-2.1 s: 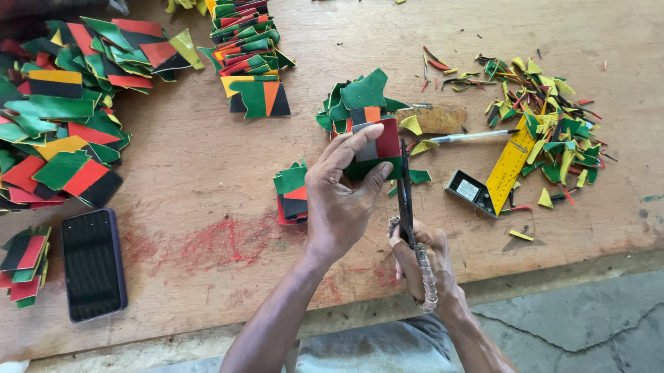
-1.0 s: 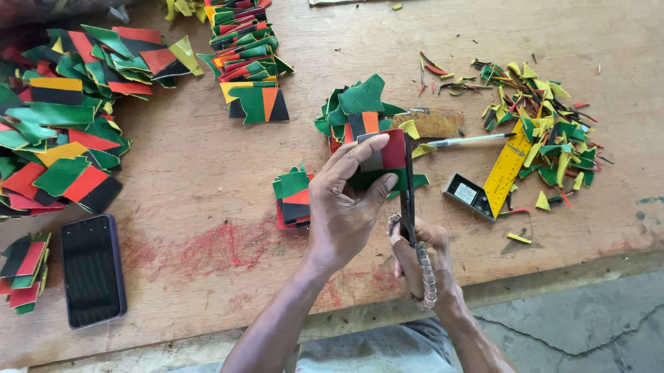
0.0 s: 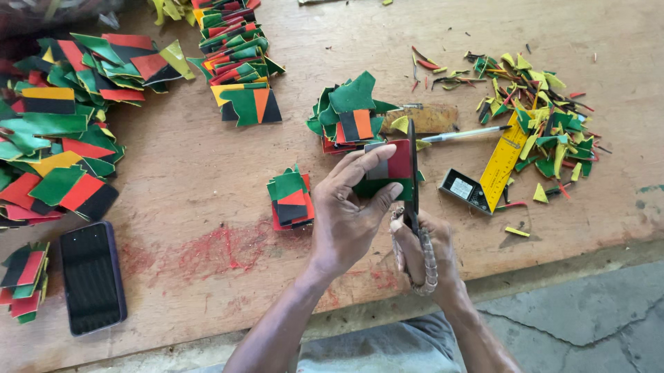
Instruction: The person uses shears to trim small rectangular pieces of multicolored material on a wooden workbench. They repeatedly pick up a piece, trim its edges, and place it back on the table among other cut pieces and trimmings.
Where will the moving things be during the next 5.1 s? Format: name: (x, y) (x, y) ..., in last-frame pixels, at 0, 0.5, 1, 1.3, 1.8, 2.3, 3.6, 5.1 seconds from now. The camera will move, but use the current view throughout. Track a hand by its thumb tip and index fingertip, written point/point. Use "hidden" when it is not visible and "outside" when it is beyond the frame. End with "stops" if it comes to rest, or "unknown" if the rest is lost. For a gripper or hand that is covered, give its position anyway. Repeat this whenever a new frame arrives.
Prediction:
large black shears with wrapped handles: (413, 211) (411, 218) (412, 216) (413, 216) (420, 215) (406, 220) stops
green, red and grey patch: (388, 169) (386, 169) (388, 170) (388, 171) (377, 170) (371, 153) stops
left hand: (402, 189)/(394, 147) (399, 188)/(390, 147) (401, 191)/(394, 148) (400, 192)/(394, 150) (377, 179)/(354, 155) (380, 165)/(376, 139) (383, 166)/(374, 125) (386, 169)/(379, 124)
right hand: (392, 222)/(396, 237) (391, 238)/(395, 239) (395, 228)/(394, 238) (396, 229)/(395, 244) (400, 235)/(403, 243) (389, 248)/(389, 248) stops

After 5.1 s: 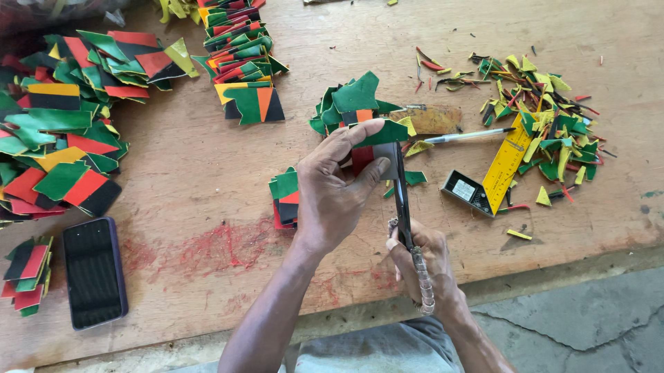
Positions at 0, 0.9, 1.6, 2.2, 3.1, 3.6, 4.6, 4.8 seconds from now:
large black shears with wrapped handles: (405, 223) (404, 224) (409, 218) (408, 219) (413, 216) (423, 211) (415, 214) (417, 225)
green, red and grey patch: (373, 148) (374, 149) (383, 161) (383, 163) (398, 172) (311, 179) (281, 198) (281, 198)
green, orange and black patch: (356, 100) (356, 100) (356, 100) (356, 100) (356, 100) (356, 100) (370, 113) (362, 112)
left hand: (385, 166)/(379, 121) (386, 166)/(381, 121) (395, 181)/(393, 134) (397, 181)/(393, 136) (406, 192)/(406, 149) (323, 184)/(316, 154) (364, 129)/(357, 96) (359, 109)/(348, 91)
right hand: (389, 241)/(391, 247) (391, 236)/(395, 253) (387, 231)/(393, 237) (390, 230)/(393, 241) (399, 228)/(396, 238) (406, 228)/(405, 240) (398, 232)/(405, 248) (397, 246)/(402, 254)

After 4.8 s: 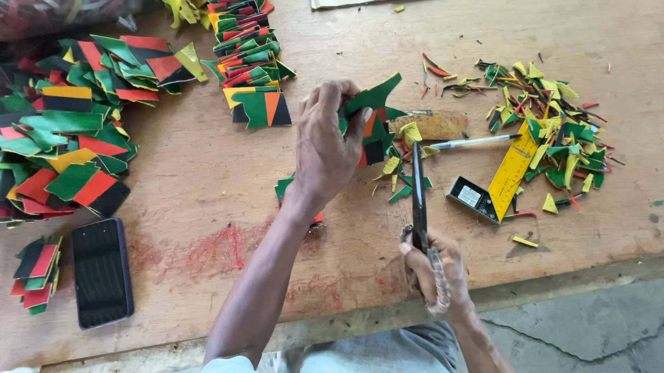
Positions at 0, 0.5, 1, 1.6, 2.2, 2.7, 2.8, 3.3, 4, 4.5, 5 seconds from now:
green, orange and black patch: (368, 112) (383, 148) (382, 153) (372, 138) (375, 140) (378, 142) (378, 142) (383, 147) (390, 159) (395, 166) (393, 169)
left hand: (364, 109)/(354, 91) (389, 158)/(387, 134) (385, 169)/(382, 137) (385, 166)/(374, 114) (389, 168)/(380, 115) (391, 170)/(384, 115) (390, 169)/(384, 118) (395, 176)/(387, 124) (396, 176)/(391, 136) (400, 183)/(398, 141) (399, 182)/(396, 144)
right hand: (400, 246)/(405, 254) (396, 250)/(399, 252) (391, 243)/(390, 246) (391, 250)/(396, 255) (389, 246)/(396, 252) (394, 249)/(397, 255) (393, 250)/(397, 256) (390, 245)/(394, 248) (389, 231)/(394, 239) (396, 228)/(395, 235) (395, 229)/(395, 242)

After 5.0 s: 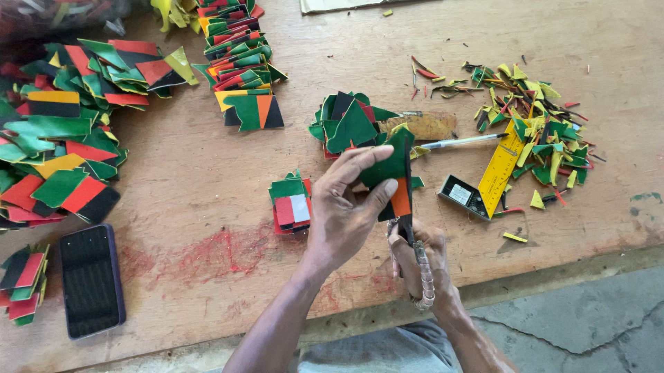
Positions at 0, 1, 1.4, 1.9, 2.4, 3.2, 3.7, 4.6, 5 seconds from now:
green, orange and black patch: (390, 173) (392, 183) (391, 187) (398, 197) (390, 194) (367, 156) (371, 151) stops
left hand: (395, 185)/(391, 149) (396, 188)/(394, 149) (396, 191)/(393, 147) (403, 203)/(405, 158) (396, 195)/(398, 172) (374, 164)/(372, 153) (381, 168)/(370, 135) stops
right hand: (391, 232)/(391, 246) (392, 233)/(393, 244) (390, 238)/(389, 246) (395, 234)/(396, 242) (398, 230)/(398, 241) (383, 242)/(385, 245) (380, 242)/(385, 246) (380, 239)/(385, 244) (383, 235)/(386, 241)

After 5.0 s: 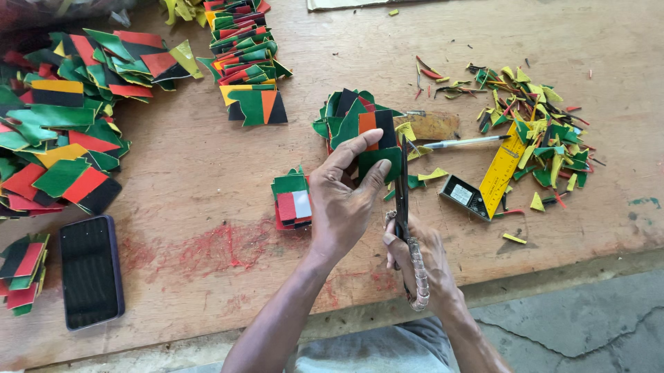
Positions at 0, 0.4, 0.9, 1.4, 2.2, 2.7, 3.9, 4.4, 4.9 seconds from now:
green, orange and black patch: (378, 148) (382, 147) (385, 148) (385, 149) (392, 156) (388, 158) (285, 202) stops
pointed green, red and black patch: (350, 120) (350, 120) (350, 120) (350, 120) (350, 120) (350, 120) (350, 120) (370, 143) (378, 150)
left hand: (388, 166)/(379, 133) (390, 167)/(384, 133) (394, 168)/(388, 133) (394, 171)/(389, 136) (400, 180)/(394, 142) (396, 178)/(389, 142) (358, 151)/(326, 115) (356, 151)/(348, 141) (351, 161)/(370, 142)
right hand: (385, 232)/(387, 238) (386, 236)/(387, 239) (389, 235)/(390, 240) (390, 237)/(388, 245) (394, 230)/(393, 239) (390, 232)/(390, 246) (396, 237)/(396, 247) (397, 239)/(396, 249) (395, 245)/(399, 255)

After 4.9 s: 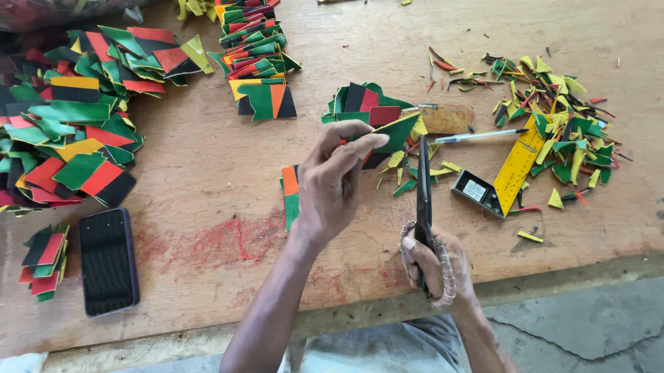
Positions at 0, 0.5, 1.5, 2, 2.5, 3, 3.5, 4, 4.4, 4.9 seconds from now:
large black shears with wrapped handles: (424, 218) (411, 223) (412, 216) (413, 217) (410, 213) (407, 211) (407, 210) (408, 217) stops
pointed green, red and black patch: (386, 140) (379, 145) (381, 137) (381, 138) (374, 138) (371, 139) (372, 139) (374, 131) stops
left hand: (362, 153)/(380, 134) (387, 166)/(382, 140) (391, 156)/(380, 125) (391, 159)/(382, 125) (385, 157)/(375, 125) (381, 156)/(371, 126) (381, 156)/(371, 126) (382, 152)/(372, 118) stops
right hand: (406, 238)/(409, 249) (392, 247)/(394, 246) (394, 238)/(396, 242) (396, 239)/(399, 242) (398, 239)/(390, 244) (394, 238)/(396, 256) (393, 237)/(395, 255) (393, 242)/(393, 245) stops

